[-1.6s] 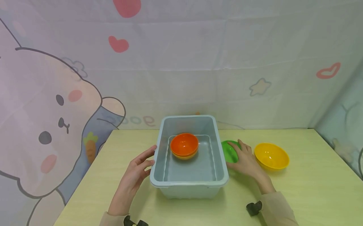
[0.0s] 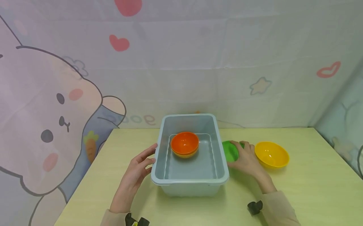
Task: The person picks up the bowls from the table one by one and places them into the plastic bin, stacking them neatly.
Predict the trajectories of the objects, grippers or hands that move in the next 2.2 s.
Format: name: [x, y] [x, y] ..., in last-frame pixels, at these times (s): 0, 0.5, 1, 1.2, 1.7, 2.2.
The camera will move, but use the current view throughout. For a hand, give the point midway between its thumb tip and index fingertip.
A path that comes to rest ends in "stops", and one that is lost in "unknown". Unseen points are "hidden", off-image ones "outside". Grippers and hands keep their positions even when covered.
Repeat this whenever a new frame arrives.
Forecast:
green bowl: [233, 153] [234, 150] [234, 148] [235, 146] [236, 144] [237, 141]
right hand: [223, 149] [225, 146] [226, 144] [227, 144] [228, 142] [228, 140]

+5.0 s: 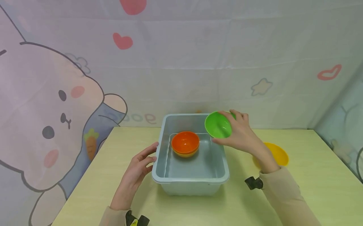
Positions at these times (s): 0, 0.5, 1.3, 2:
green bowl: [220, 126] [212, 125] [201, 125] [195, 124]
right hand: [213, 126] [205, 126] [195, 125] [190, 124]

